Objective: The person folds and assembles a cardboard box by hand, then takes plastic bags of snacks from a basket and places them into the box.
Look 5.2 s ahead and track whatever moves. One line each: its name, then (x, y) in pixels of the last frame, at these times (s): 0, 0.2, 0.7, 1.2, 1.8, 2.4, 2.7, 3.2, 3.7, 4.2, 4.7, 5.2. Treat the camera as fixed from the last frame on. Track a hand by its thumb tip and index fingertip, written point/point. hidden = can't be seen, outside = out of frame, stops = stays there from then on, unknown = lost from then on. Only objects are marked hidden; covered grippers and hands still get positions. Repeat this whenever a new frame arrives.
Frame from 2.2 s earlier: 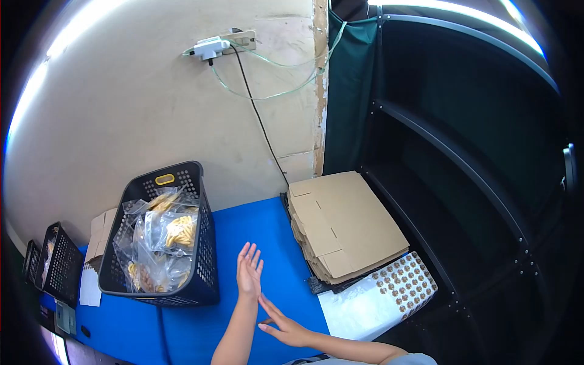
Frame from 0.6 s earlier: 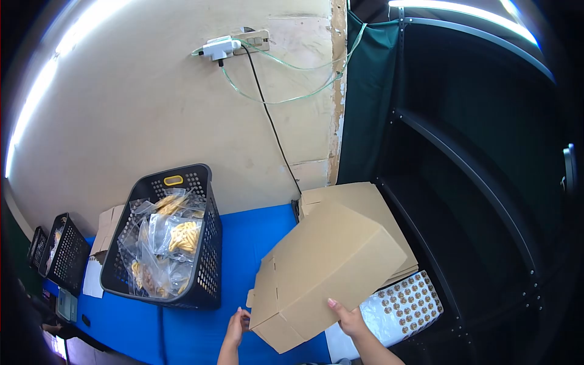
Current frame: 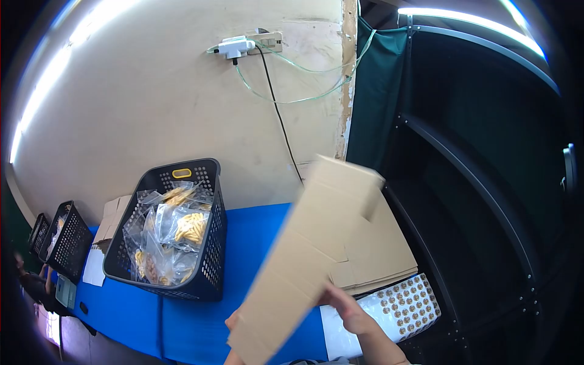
brown cardboard folding box: (306, 255) (241, 230) (297, 264) (273, 295) (266, 302) (266, 305) (265, 307) (265, 306) (269, 309) (264, 310) (270, 316) (269, 345)
left hand: (257, 313)/(252, 305) (245, 309)/(236, 298) (242, 316)/(232, 303) (240, 338)/(233, 333) (242, 339)/(230, 331) outside/(267, 358) outside/(261, 356) outside/(260, 356) outside/(256, 358) outside outside outside
right hand: (348, 310)/(317, 281) (342, 269)/(358, 247) (383, 271)/(388, 257) (333, 295)/(341, 277) (318, 299)/(323, 279) (316, 310)/(323, 299) (314, 312)/(319, 302) (318, 320)/(322, 316) (329, 310)/(331, 315) (339, 282)/(334, 287) (358, 277)/(350, 282) (377, 315)/(372, 323)

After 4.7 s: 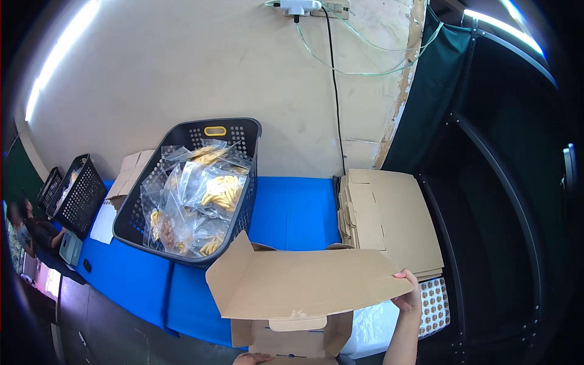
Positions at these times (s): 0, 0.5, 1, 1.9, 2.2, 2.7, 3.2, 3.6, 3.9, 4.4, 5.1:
brown cardboard folding box: (299, 301) (296, 327) (295, 304) (300, 291) (297, 289) (295, 289) (293, 294) (290, 292) (292, 284) (291, 282) (293, 277)
left hand: outside/(271, 357) outside outside outside (236, 355)/(233, 349) (250, 352)/(242, 340) (249, 355)/(240, 336) (245, 355)/(251, 346) (249, 356)/(252, 346) (254, 356)/(236, 335) (269, 353)/(268, 347)
right hand: (399, 272)/(391, 276) (411, 316)/(406, 323) (424, 296)/(422, 300) (359, 296)/(364, 286) (348, 334)/(353, 322) (320, 356)/(328, 341) outside outside (363, 346)/(359, 339) (331, 353)/(345, 333) (314, 354)/(315, 349)

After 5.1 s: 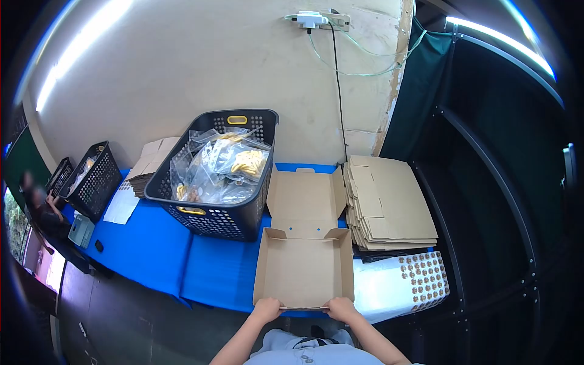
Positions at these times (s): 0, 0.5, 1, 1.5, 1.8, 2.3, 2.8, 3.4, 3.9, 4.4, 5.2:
brown cardboard folding box: (305, 242) (305, 240) (306, 232) (305, 227) stops
clear bag of yellow stick snacks: (244, 162) (244, 162) (244, 162) (244, 162) (244, 162) (235, 147) (244, 150) (292, 219) (310, 242) (311, 247) (315, 240)
left hand: (283, 312)/(282, 307) (261, 288)/(255, 278) (268, 280)/(261, 270) (251, 260)/(245, 246) (207, 187)/(202, 171) (213, 190)/(210, 181) (213, 189)/(205, 180) (278, 223)/(264, 207) (302, 242)/(302, 238) (303, 244)/(302, 244) (313, 249)/(307, 238)
right hand: (326, 312)/(326, 309) (345, 289)/(352, 281) (340, 284)/(349, 273) (339, 258)/(343, 242) (253, 182)/(248, 170) (246, 166)/(238, 142) (239, 149)/(241, 141) (295, 222)/(292, 211) (317, 239)/(320, 230) (317, 244)/(318, 233) (317, 238)/(317, 235)

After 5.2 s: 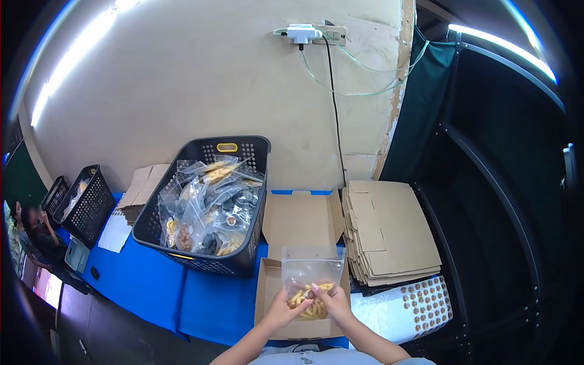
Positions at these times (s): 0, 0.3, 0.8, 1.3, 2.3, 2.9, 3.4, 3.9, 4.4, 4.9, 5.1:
clear bag of yellow stick snacks: (311, 290) (308, 295) (308, 296) (303, 300) (302, 307) (308, 299) (303, 298) (314, 291) (297, 310) (285, 302) (278, 302)
left hand: (309, 300)/(303, 288) (312, 310)/(303, 295) (312, 311)/(303, 296) (301, 305)/(296, 301) (297, 300)/(297, 299) (282, 293)/(268, 274) (302, 306)/(303, 293) (281, 302)/(279, 280) (290, 309)/(296, 306) (280, 318)/(278, 305) (277, 309)/(278, 301)
right hand: (313, 290)/(314, 285) (308, 298)/(309, 293) (310, 296)/(309, 291) (308, 303)/(305, 298) (311, 299)/(306, 300) (325, 289)/(316, 275) (307, 292)/(317, 272) (332, 278)/(324, 279) (301, 302)/(304, 288) (312, 282)/(297, 287) (294, 299)/(297, 281)

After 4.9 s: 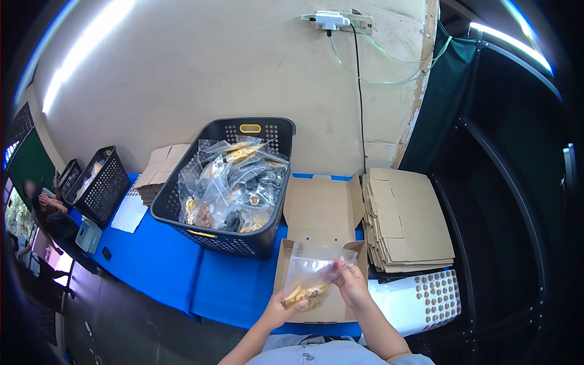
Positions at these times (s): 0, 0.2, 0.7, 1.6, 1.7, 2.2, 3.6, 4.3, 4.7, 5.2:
clear bag of yellow stick snacks: (310, 281) (301, 282) (295, 297) stops
clear bag of brown snack pieces: (208, 209) (208, 209) (208, 209) (209, 196) (207, 196) (265, 205) (312, 284) (317, 284) stops
left hand: (302, 299)/(300, 285) (298, 289)/(299, 282) (253, 275)/(257, 272) (221, 202)/(218, 197) (207, 192)/(202, 183) (234, 208)/(239, 203) (306, 282)/(309, 282) (311, 285)/(312, 286) (306, 279)/(310, 279) (321, 297)/(313, 283)
right hand: (338, 262)/(322, 266) (317, 280)/(320, 261) (299, 300)/(312, 295) (316, 267)/(324, 262) (318, 265)/(326, 260) (338, 242)/(338, 219) (334, 282)/(328, 287) (329, 281)/(327, 278) (327, 282)/(323, 279) (326, 286)/(325, 287)

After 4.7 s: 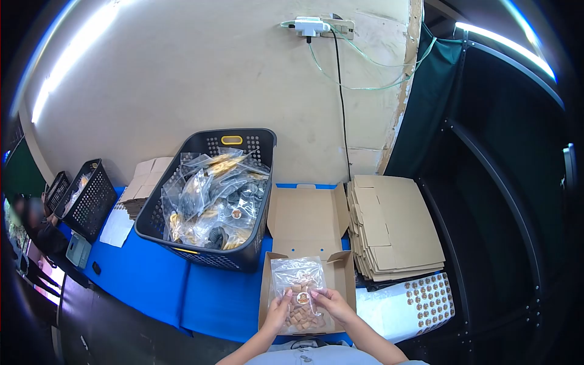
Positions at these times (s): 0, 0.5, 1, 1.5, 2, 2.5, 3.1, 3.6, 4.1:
clear bag of brown snack pieces: (300, 296) (304, 298) (302, 299) (305, 298) (302, 299) (312, 307) (307, 313) (301, 302) (307, 310)
left hand: (290, 294)/(295, 292) (307, 310)/(299, 297) (299, 301)/(297, 296) (310, 315)/(301, 295) (297, 302)/(292, 293) (314, 322)/(307, 303) (289, 301)/(299, 299) (314, 319)/(300, 287) (295, 301)/(301, 295)
right hand: (312, 295)/(309, 292) (310, 300)/(311, 301) (311, 302)/(309, 300) (315, 297)/(315, 290) (311, 303)/(312, 292) (327, 290)/(323, 288) (326, 295)/(313, 296) (306, 307)/(302, 289) (310, 297)/(310, 295)

